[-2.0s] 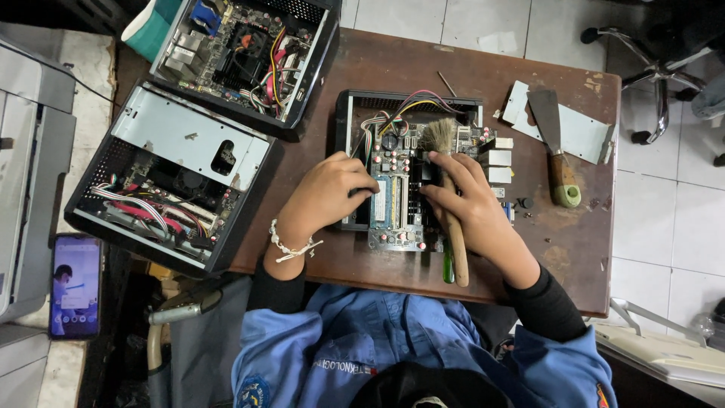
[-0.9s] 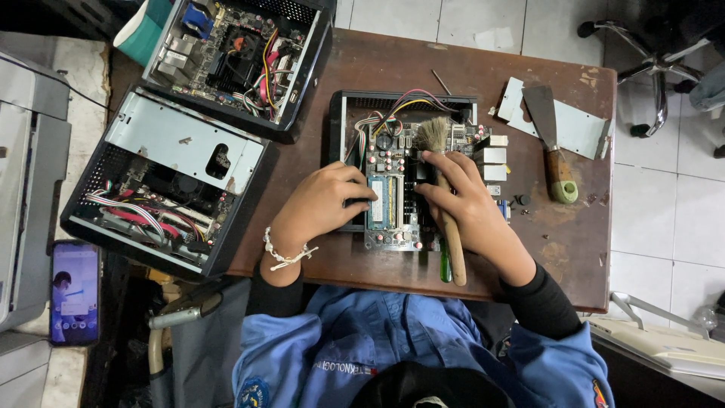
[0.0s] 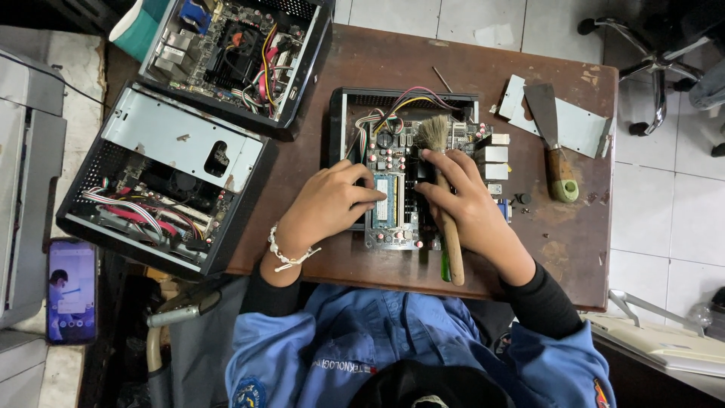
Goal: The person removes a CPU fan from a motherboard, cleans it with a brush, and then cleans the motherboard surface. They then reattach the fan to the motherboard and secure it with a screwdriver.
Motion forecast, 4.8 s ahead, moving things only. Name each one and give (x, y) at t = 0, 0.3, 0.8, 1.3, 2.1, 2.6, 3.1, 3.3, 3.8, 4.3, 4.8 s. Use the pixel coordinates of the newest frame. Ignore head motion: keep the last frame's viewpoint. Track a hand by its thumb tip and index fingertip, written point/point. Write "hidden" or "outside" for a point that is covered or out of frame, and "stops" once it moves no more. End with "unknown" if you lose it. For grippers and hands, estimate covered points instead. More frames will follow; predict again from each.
wooden-handled paintbrush: (446, 198) (445, 199) (443, 199) (445, 184) (442, 183) (446, 183) (444, 184) (443, 183) (562, 173) (483, 94) (510, 117)
left hand: (372, 206)/(378, 198) (372, 203)/(376, 196) (374, 205)/(371, 199) (372, 219)/(369, 183) (375, 221)/(374, 187) (376, 230)/(371, 190) (376, 230)/(376, 189) (378, 230)/(379, 191) (364, 139)/(353, 105) (386, 141)/(369, 121) (385, 140)/(371, 119)
right hand: (431, 191)/(418, 187) (433, 193)/(419, 188) (432, 194)/(420, 190) (431, 189)/(434, 181) (423, 193)/(432, 189) (424, 193)/(433, 185) (424, 192)/(431, 185) (426, 193)/(434, 188) (572, 175)/(550, 155) (451, 80)/(445, 82) (483, 120)/(481, 126)

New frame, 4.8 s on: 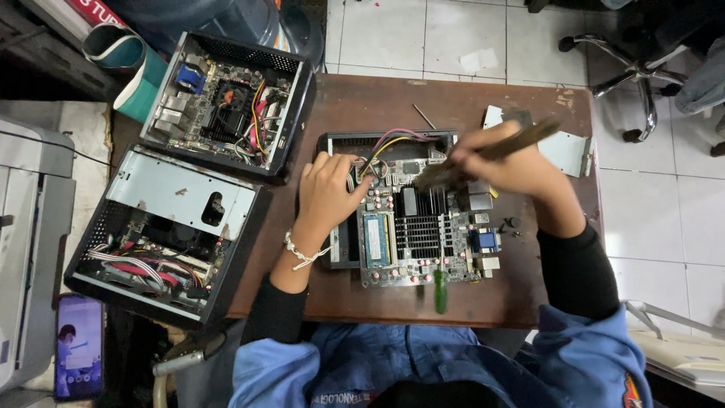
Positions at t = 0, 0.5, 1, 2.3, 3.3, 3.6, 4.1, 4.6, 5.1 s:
wooden-handled paintbrush: (481, 155) (489, 179) (457, 182) (581, 327) (562, 313) (518, 248) (505, 235) stops
left hand: (371, 180)/(356, 162) (371, 179)/(357, 162) (371, 181)/(357, 162) (378, 182)/(356, 162) (372, 184)/(357, 159) (358, 190)/(356, 189) (360, 250)/(357, 245) (368, 290)/(370, 272) (360, 281)/(363, 276)
right hand: (457, 159)/(456, 165) (464, 171)/(467, 185) (430, 172)/(435, 185) (603, 343)/(591, 323) (556, 313)/(569, 310) (518, 264)/(516, 247) (406, 257)/(397, 233) (391, 261)/(364, 254) (385, 247)/(373, 255)

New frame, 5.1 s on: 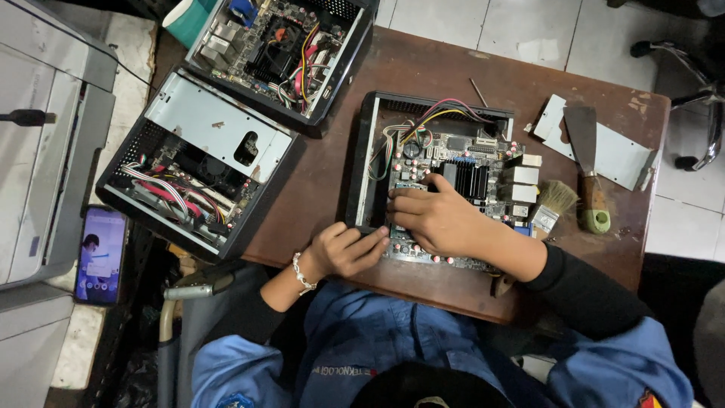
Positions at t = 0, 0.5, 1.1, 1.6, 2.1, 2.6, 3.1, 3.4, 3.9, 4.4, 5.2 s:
small black CPU fan: hidden hidden (424, 283) (623, 213) (590, 212) (600, 238) (465, 219) (465, 210) stops
left hand: (382, 247)/(386, 243) (381, 247)/(383, 244) (402, 278)/(421, 267) (388, 271)/(379, 268) (394, 273)/(387, 268) (447, 290)/(448, 263) (458, 239)/(459, 190) (455, 234)/(457, 190) (453, 226)/(452, 197) (454, 227)/(455, 187) (460, 237)/(458, 191)
right hand: (416, 217)/(400, 224) (413, 211)/(392, 220) (433, 334)/(438, 265) (631, 225)/(628, 217) (590, 224)/(600, 219) (593, 242)/(612, 236) (483, 235)/(479, 223) (477, 232)/(482, 213) (481, 224)/(482, 215) (485, 223)/(484, 214) (478, 229)/(487, 215)

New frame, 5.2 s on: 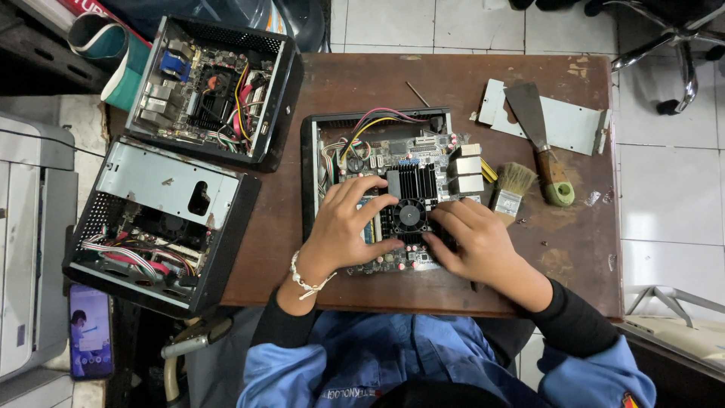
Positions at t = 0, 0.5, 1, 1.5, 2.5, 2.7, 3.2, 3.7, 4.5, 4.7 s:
wooden-handled paintbrush: (503, 215) (503, 215) (503, 215) (522, 229) (518, 225) (518, 225) (518, 225) (518, 225) (524, 230) (521, 225)
left hand: (407, 245)/(397, 200) (401, 241)/(392, 195) (397, 220)/(393, 196) (398, 221)/(395, 199) (399, 236)/(399, 188) (398, 236)/(398, 186) (399, 238)/(397, 187) (412, 240)/(406, 193) (414, 238)/(410, 196) (416, 244)/(413, 194)
right hand: (425, 234)/(431, 218) (591, 167)/(585, 168) (490, 230)/(494, 218) (493, 223)/(488, 214) (428, 202)/(421, 201) (426, 201)/(421, 201) (425, 200)/(421, 198) (425, 208)/(421, 207) (512, 269)/(529, 250) (509, 266)/(524, 238)

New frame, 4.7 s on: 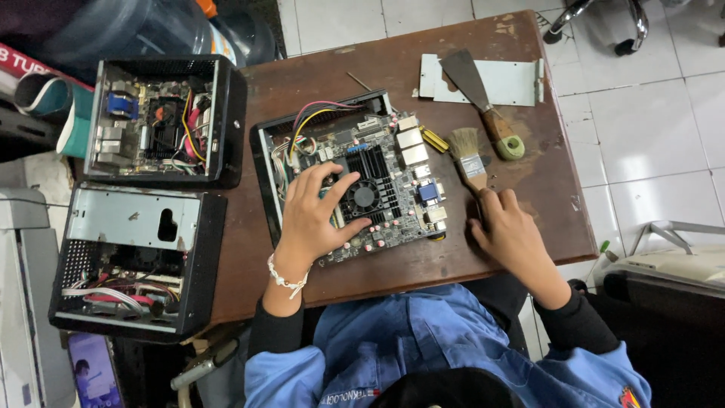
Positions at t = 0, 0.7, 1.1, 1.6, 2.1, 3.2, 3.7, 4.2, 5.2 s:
wooden-handled paintbrush: (478, 184) (545, 149) (534, 150) stops
small black CPU fan: (364, 196) (363, 195) (360, 196) (359, 198) (349, 202) (359, 199) stops
left hand: (372, 221)/(357, 173) (369, 220)/(354, 173) (369, 223)/(349, 170) (362, 223)/(337, 178) (359, 222)/(332, 187) (360, 223)/(336, 184) (365, 230)/(343, 181) (365, 224)/(349, 182) (359, 219)/(349, 184)
right hand: (476, 226)/(483, 196) (533, 182)/(547, 154) (464, 177)/(466, 171) (388, 197)/(381, 193) (348, 181)/(344, 180) (396, 184)/(383, 165) (387, 214)/(388, 192) (476, 204)/(467, 188) (377, 204)/(378, 204)

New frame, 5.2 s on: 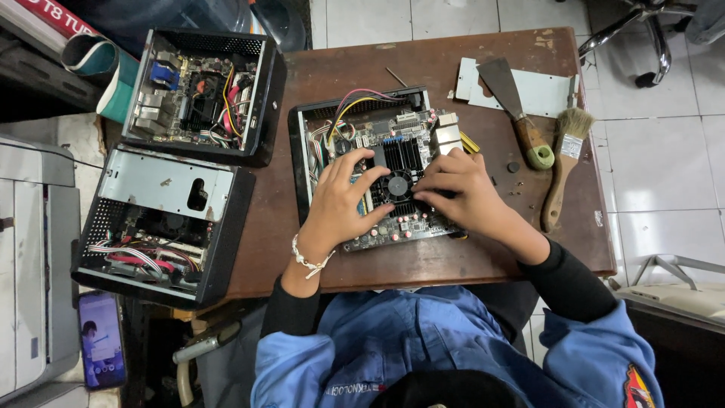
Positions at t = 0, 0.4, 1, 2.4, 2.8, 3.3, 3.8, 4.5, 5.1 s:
small black CPU fan: (398, 186) (397, 185) (397, 186) (394, 185) (381, 189) (381, 187) (379, 188) (381, 188) (385, 187)
right hand: (415, 192)/(417, 192) (411, 196)/(414, 193) (420, 199)/(417, 198) (426, 203)/(430, 206) (386, 195)/(391, 195) (387, 199)/(389, 201) (385, 191)/(392, 189) (390, 200)/(388, 197) (404, 192)/(381, 192)

